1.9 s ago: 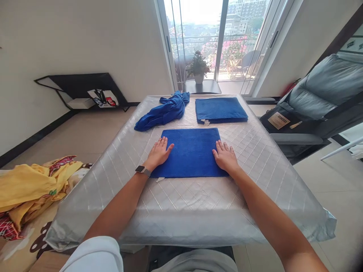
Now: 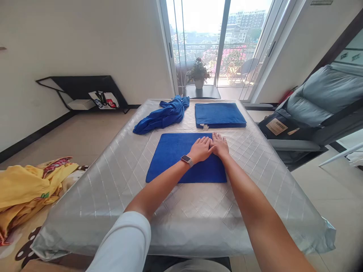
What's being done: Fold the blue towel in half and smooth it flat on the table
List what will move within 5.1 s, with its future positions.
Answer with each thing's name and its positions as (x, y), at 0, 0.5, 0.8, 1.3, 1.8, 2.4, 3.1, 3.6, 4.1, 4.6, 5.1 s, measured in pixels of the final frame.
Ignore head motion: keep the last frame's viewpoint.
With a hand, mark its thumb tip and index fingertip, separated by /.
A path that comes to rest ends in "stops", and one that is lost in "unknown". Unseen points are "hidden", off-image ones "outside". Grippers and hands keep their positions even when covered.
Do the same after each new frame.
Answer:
left hand: (215, 146)/(210, 139) (194, 141)/(189, 135) (173, 140)/(165, 135) (174, 140)/(166, 135) (173, 141)/(166, 135) (187, 143)/(183, 136) (192, 145)/(187, 138) (174, 145)/(168, 139) (175, 145)/(168, 139) (172, 145)/(167, 139) (195, 143)/(196, 138)
right hand: (211, 139)/(213, 133) (210, 139)/(213, 133) (211, 139)/(213, 133) (210, 140)/(213, 134) (210, 147)/(213, 140) (210, 148)/(213, 140) (210, 148)/(213, 141) (211, 148)/(214, 140) (210, 142)/(214, 136) (209, 139)/(213, 133) (209, 139)/(213, 133)

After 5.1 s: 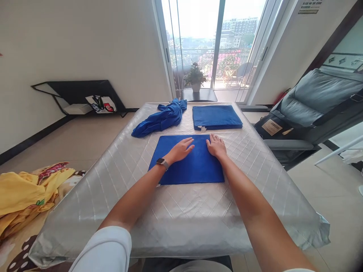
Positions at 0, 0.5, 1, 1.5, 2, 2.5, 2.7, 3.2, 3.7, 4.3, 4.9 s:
left hand: (193, 145)/(194, 139) (205, 143)/(201, 137) (170, 140)/(164, 136) (171, 140)/(165, 135) (180, 139)/(174, 134) (203, 146)/(199, 140) (182, 147)/(177, 141) (172, 150)/(165, 143) (171, 151)/(164, 144) (210, 161)/(208, 149) (182, 155)/(177, 147)
right hand: (207, 140)/(210, 134) (208, 140)/(211, 135) (208, 140)/(211, 135) (207, 146)/(210, 139) (206, 147)/(210, 141) (207, 148)/(209, 141) (206, 147)/(209, 141) (207, 147)/(210, 141) (208, 154)/(212, 146) stops

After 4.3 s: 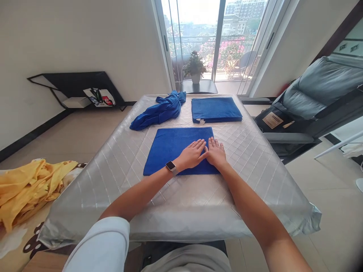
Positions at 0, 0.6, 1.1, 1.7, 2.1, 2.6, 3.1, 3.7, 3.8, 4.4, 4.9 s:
left hand: (207, 153)/(207, 142) (180, 147)/(176, 140) (167, 150)/(161, 143) (169, 152)/(163, 142) (213, 166)/(211, 152) (203, 167)/(201, 152) (162, 165)/(159, 153) unknown
right hand: (206, 147)/(208, 139) (205, 147)/(209, 139) (206, 146)/(210, 138) (206, 157)/(210, 148) (207, 159)/(209, 148) (206, 157)/(209, 148) (207, 157)/(210, 148) (210, 166)/(213, 155) (210, 170)/(213, 159) (210, 174)/(212, 162) (210, 174)/(213, 162)

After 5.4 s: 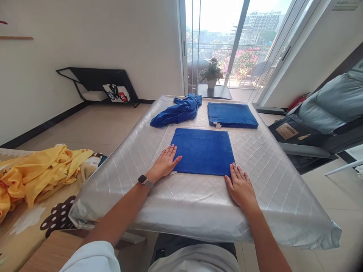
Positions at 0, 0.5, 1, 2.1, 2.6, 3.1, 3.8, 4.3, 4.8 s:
left hand: (181, 157)/(176, 147) (181, 159)/(176, 148) (177, 151)/(174, 145) (201, 148)/(195, 140) (186, 144)/(178, 137) (186, 144)/(178, 137) (199, 149)/(195, 140) (224, 143)/(218, 137) (187, 140)/(180, 134)
right hand: (227, 177)/(229, 165) (223, 147)/(226, 140) (222, 149)/(226, 143) (224, 150)/(226, 143) (225, 150)/(227, 143) (223, 143)/(226, 137) (221, 140)/(224, 135) stops

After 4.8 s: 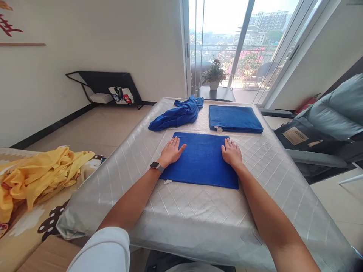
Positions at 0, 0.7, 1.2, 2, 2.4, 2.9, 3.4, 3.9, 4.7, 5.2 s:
left hand: (185, 145)/(179, 138) (186, 145)/(179, 138) (218, 151)/(214, 143) (189, 137)/(184, 132) (186, 136)/(180, 132) (187, 137)/(180, 131) (187, 137)/(181, 131) (186, 136)/(181, 129) (216, 143)/(211, 136) (182, 140)/(176, 134)

